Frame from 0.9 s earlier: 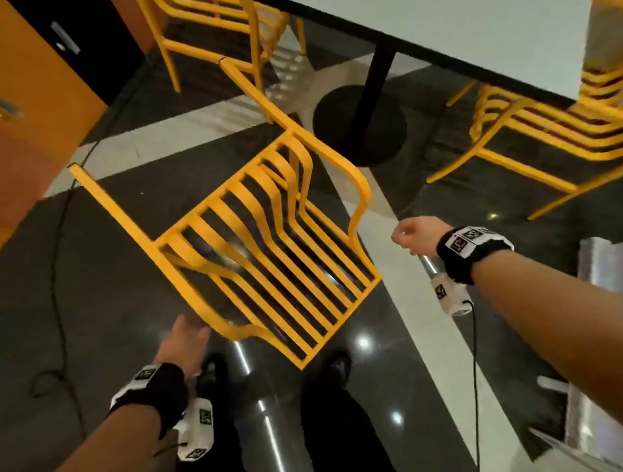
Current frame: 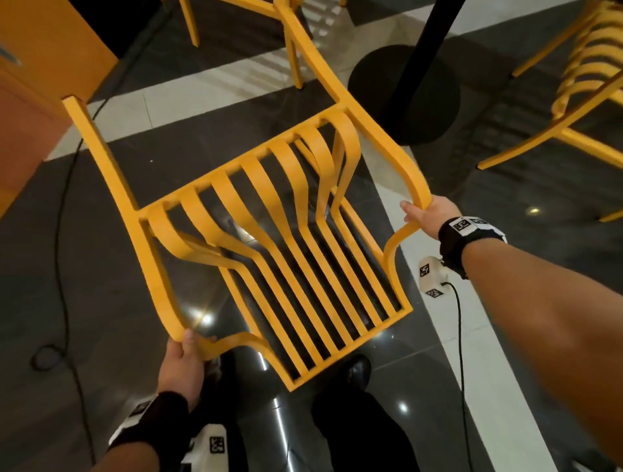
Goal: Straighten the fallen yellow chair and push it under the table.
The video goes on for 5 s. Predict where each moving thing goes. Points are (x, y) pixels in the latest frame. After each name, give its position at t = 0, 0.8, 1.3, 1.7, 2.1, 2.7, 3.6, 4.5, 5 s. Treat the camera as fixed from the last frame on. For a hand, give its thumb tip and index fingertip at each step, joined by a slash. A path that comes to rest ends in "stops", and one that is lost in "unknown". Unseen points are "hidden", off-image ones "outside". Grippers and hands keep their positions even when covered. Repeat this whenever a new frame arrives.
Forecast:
yellow slatted armchair: (277, 243) (259, 309) (266, 311) (282, 291) (313, 267) (316, 212) (377, 126) (399, 86) (423, 109)
left hand: (188, 331)/(190, 331) (98, 137)/(112, 168) (169, 331)/(168, 306) (139, 397)/(136, 403) (149, 367)/(147, 345) (133, 274)/(164, 242) (260, 62)/(276, 72) outside (326, 114)/(392, 64)
right hand: (402, 201)/(407, 220) (464, 335)/(459, 343) (549, 282)/(519, 279) (569, 210)/(545, 231) (384, 419)/(410, 417) (400, 447)/(436, 403) outside/(558, 217) (592, 100)/(592, 105) outside

